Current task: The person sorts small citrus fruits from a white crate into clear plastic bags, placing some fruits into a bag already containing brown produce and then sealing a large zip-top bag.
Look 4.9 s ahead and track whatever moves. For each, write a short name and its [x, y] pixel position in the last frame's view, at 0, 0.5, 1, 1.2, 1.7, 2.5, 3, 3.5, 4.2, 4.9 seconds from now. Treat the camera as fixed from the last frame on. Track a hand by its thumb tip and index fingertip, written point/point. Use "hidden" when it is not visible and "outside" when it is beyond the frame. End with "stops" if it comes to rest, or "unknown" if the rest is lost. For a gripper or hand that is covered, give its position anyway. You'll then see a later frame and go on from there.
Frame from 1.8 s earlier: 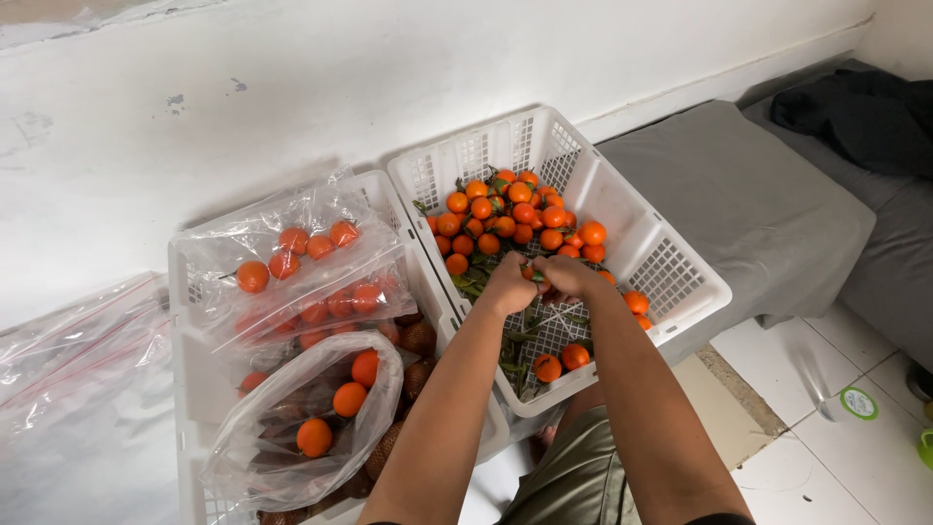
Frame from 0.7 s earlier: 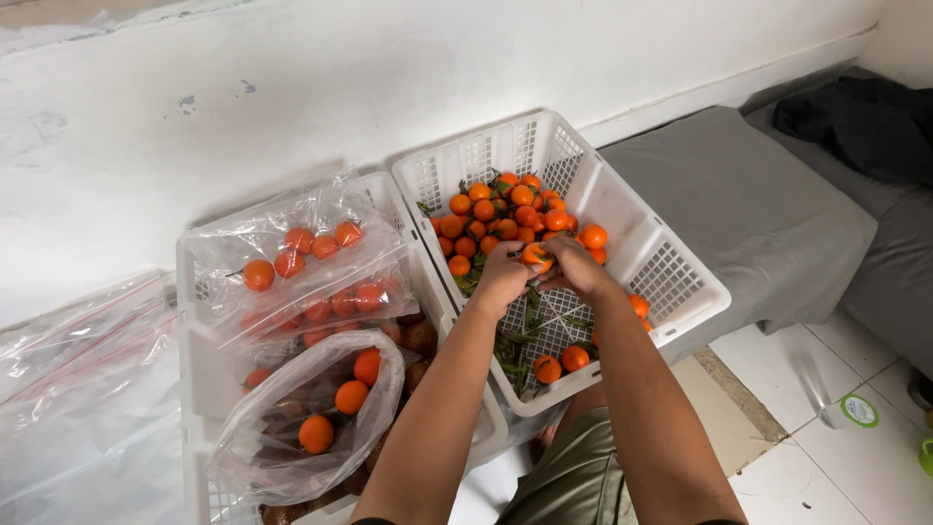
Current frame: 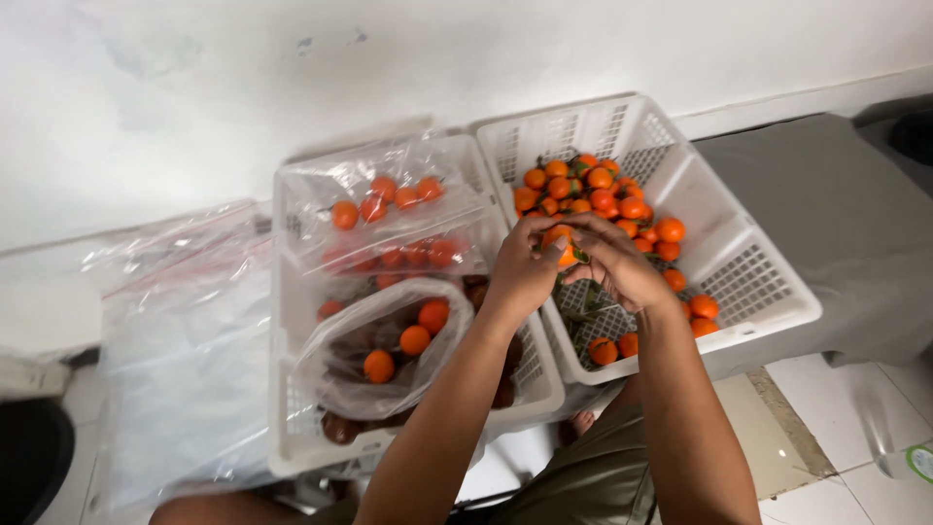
small orange tangerine with a green leaf: [561, 248] [403, 314] [393, 342] [390, 342] [384, 342] [375, 341] stops
small orange tangerine: hidden hidden hidden hidden hidden hidden hidden [602, 249] [597, 279] [594, 242]
clear zip-top bag with red seal: [385, 350] [378, 356] [378, 336] [374, 337] [374, 334] [370, 342] stops
left hand: [561, 237]/[552, 223] [359, 330]/[371, 321] [372, 371]/[361, 321] [375, 382]/[361, 325] [395, 365]/[382, 336] [596, 239]/[605, 210] [580, 261]/[588, 244] [584, 279]/[579, 253] [589, 287]/[584, 258] [600, 251]/[594, 235]
right hand: [571, 232]/[552, 212] [389, 323]/[389, 296] [375, 330]/[372, 317] [366, 336]/[358, 321] [391, 319]/[377, 318] [615, 192]/[607, 194] [617, 273]/[623, 239] [613, 279]/[609, 249] [595, 286]/[598, 270] [608, 227]/[597, 249]

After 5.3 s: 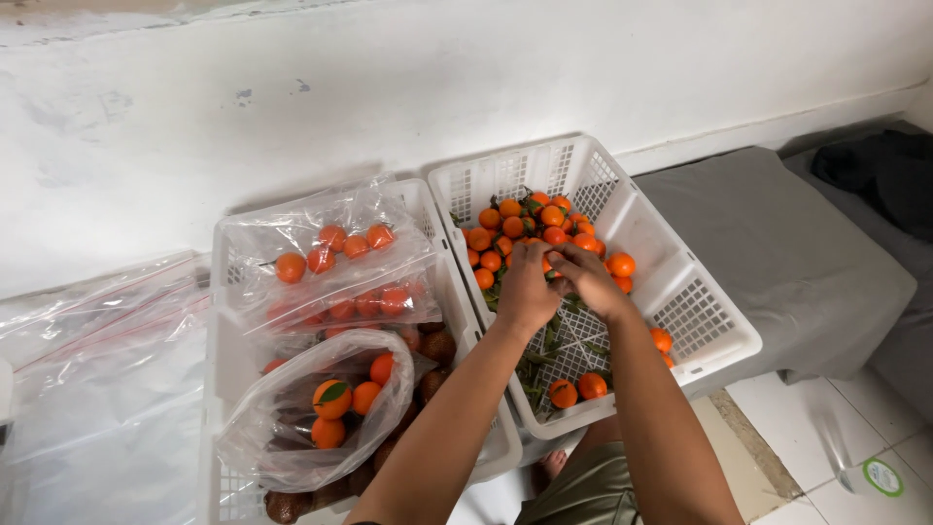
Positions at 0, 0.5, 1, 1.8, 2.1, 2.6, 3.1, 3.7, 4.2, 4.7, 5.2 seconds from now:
small orange tangerine: [550, 264] [468, 310] [334, 367] [372, 371] [372, 371] hidden hidden hidden hidden hidden hidden
clear zip-top bag with red seal: [316, 411] [316, 411] [310, 408] [316, 410] [338, 407] [352, 395] [336, 391] [328, 409] [350, 385] [311, 399] [344, 409]
left hand: [559, 276]/[550, 253] [437, 363]/[424, 309] [281, 433]/[275, 407] [234, 436]/[252, 411] [247, 438]/[253, 417] [262, 439]/[268, 420] [225, 433]/[241, 402] [237, 490]/[251, 443] [190, 418]/[177, 384] [153, 405]/[169, 388] [212, 465]/[228, 462]
right hand: [548, 258]/[541, 253] [460, 327]/[457, 294] [331, 396]/[319, 359] [335, 385]/[325, 359] [382, 366]/[404, 325] [418, 340]/[420, 337] [437, 352]/[424, 321] [408, 335]/[410, 342] [493, 327]/[495, 331] [423, 388]/[409, 376] [434, 355]/[445, 352]

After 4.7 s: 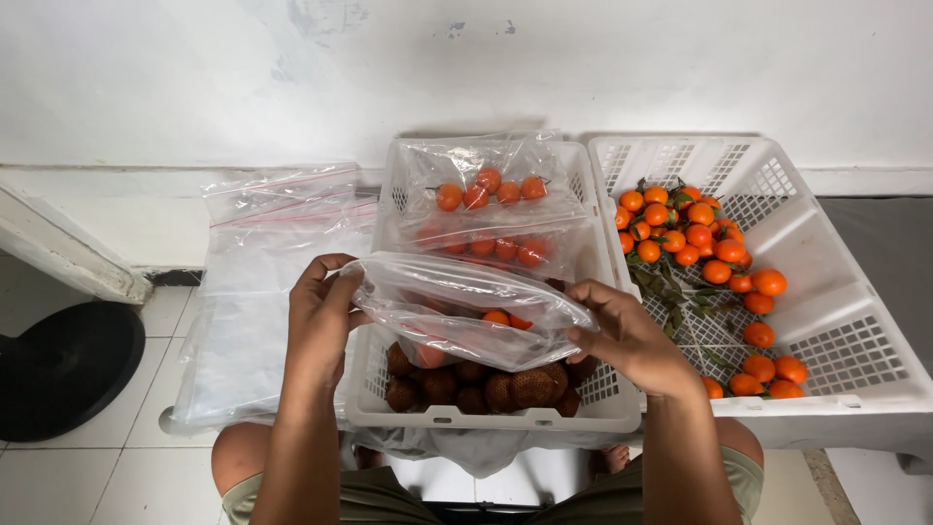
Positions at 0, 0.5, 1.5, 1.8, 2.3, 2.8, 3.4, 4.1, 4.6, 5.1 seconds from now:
clear zip-top bag with red seal: [469, 309] [485, 329] [478, 326] [457, 328] [476, 328] [481, 325] [494, 332] [474, 342] [476, 328] [490, 349]
left hand: [351, 273]/[360, 265] [385, 336]/[391, 339] [352, 316]/[365, 307] [333, 296]/[332, 284] [376, 354]/[377, 343] [380, 340]/[363, 341] [396, 345]/[382, 333] [359, 317]/[354, 326] [337, 332]/[338, 337] [358, 377]/[332, 307]
right hand: [572, 329]/[559, 315] [572, 307]/[582, 308] [581, 310]/[574, 300] [583, 357]/[576, 342] [573, 301]/[583, 308] [592, 309]/[605, 295] [593, 298]/[589, 292] [582, 338]/[599, 335] [600, 312]/[617, 307] [628, 297]/[633, 288]

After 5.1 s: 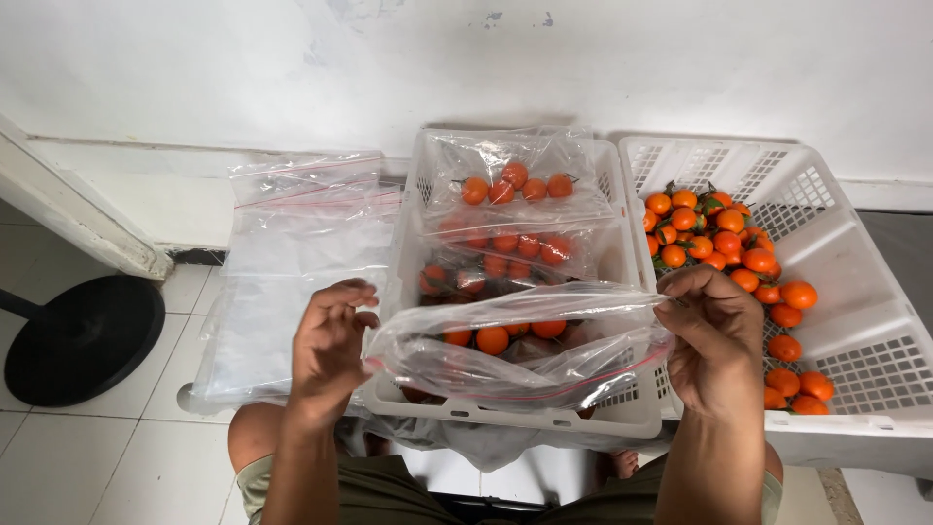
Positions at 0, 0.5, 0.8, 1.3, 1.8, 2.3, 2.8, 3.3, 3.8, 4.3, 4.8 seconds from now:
clear zip-top bag with red seal: [516, 347] [511, 324] [492, 322] [495, 346] [491, 359] [490, 359] [496, 364] [503, 361] [506, 357] [512, 346] [523, 348]
left hand: [382, 366]/[359, 295] [385, 314]/[394, 321] [369, 302]/[379, 296] [410, 339]/[409, 282] [521, 291]/[532, 320] [536, 324]/[545, 312] [541, 314]/[567, 306] [521, 289]/[528, 298] [521, 280]/[529, 279] [538, 344]/[522, 281] [508, 324]/[506, 321]
right hand: [661, 303]/[668, 294] [672, 291]/[677, 277] [608, 298]/[596, 321] [566, 308]/[567, 328] [565, 322]/[554, 339] [569, 325]/[554, 311] [568, 351]/[537, 329] [568, 335]/[545, 346] [566, 324]/[551, 351] [594, 315]/[587, 332] [653, 286]/[626, 324]

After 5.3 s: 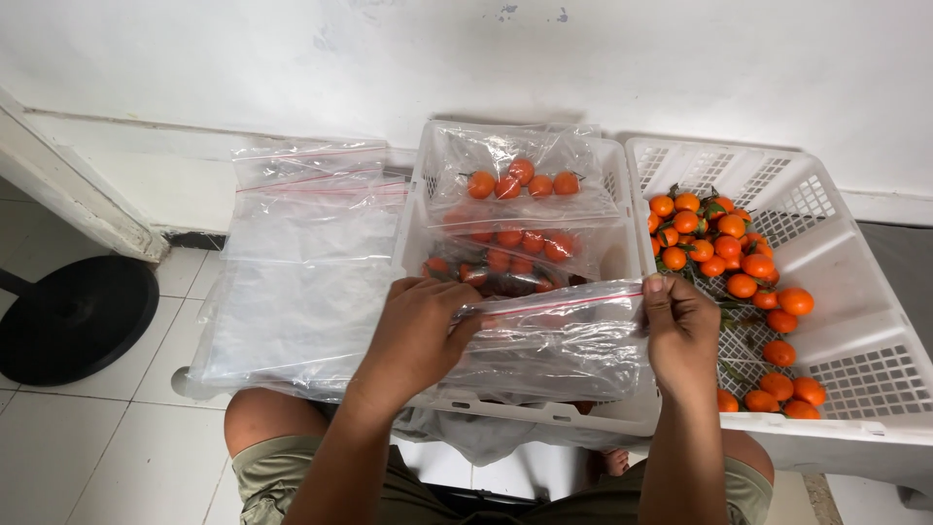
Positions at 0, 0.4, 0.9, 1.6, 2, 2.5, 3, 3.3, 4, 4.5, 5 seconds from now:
clear zip-top bag with red seal: [532, 343] [526, 339] [558, 358] [517, 357] stops
left hand: [482, 320]/[483, 311] [431, 329]/[421, 288] [470, 309]/[460, 302] [480, 326]/[471, 315] [487, 336]/[475, 310] [468, 302]/[482, 324] [469, 310]/[488, 323] [463, 326]/[465, 321] [474, 324]/[484, 313] [456, 305]/[454, 304] [463, 312]/[463, 320]
right hand: [656, 275]/[636, 309] [666, 275]/[644, 299] [485, 322]/[481, 307] [488, 305]/[493, 324] [482, 323]/[475, 319] [475, 308]/[468, 311] [486, 302]/[488, 325] [469, 321]/[465, 315] [477, 308]/[476, 292] [473, 313]/[484, 314] [475, 318]/[478, 319]

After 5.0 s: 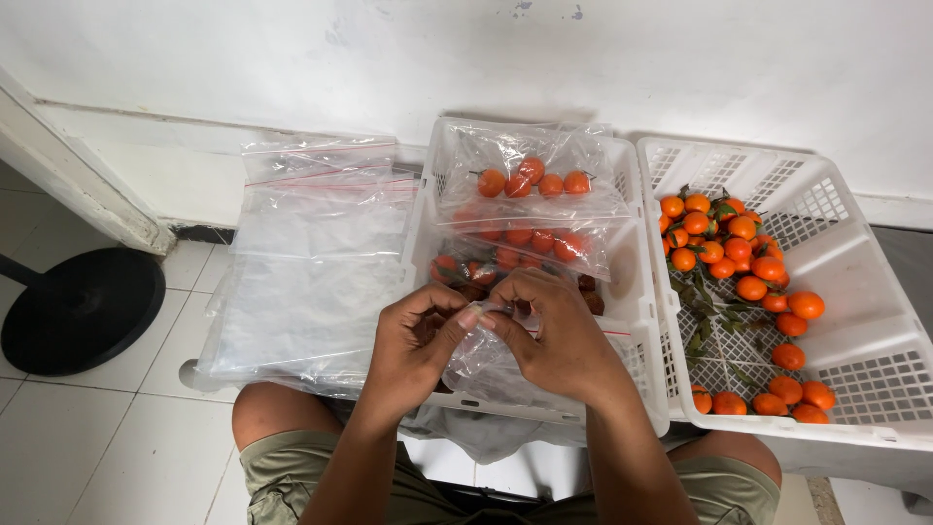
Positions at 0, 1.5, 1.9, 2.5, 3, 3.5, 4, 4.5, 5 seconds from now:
clear zip-top bag with red seal: [525, 360] [521, 312] [525, 332] [488, 351] [481, 356] stops
left hand: [474, 311]/[474, 319] [419, 260]/[405, 244] [418, 289]/[364, 241] [559, 304]/[555, 297] [569, 312]/[566, 310] [543, 309]/[550, 307] [556, 316]/[563, 313] [549, 317]/[561, 316] [543, 320]/[554, 323]
right hand: [487, 317]/[490, 318] [618, 265]/[625, 261] [622, 279]/[616, 295] [604, 300]/[603, 304] [583, 309]/[578, 307] [604, 306]/[597, 315] [584, 308]/[582, 314] [578, 312]/[576, 319] [565, 315]/[564, 324]

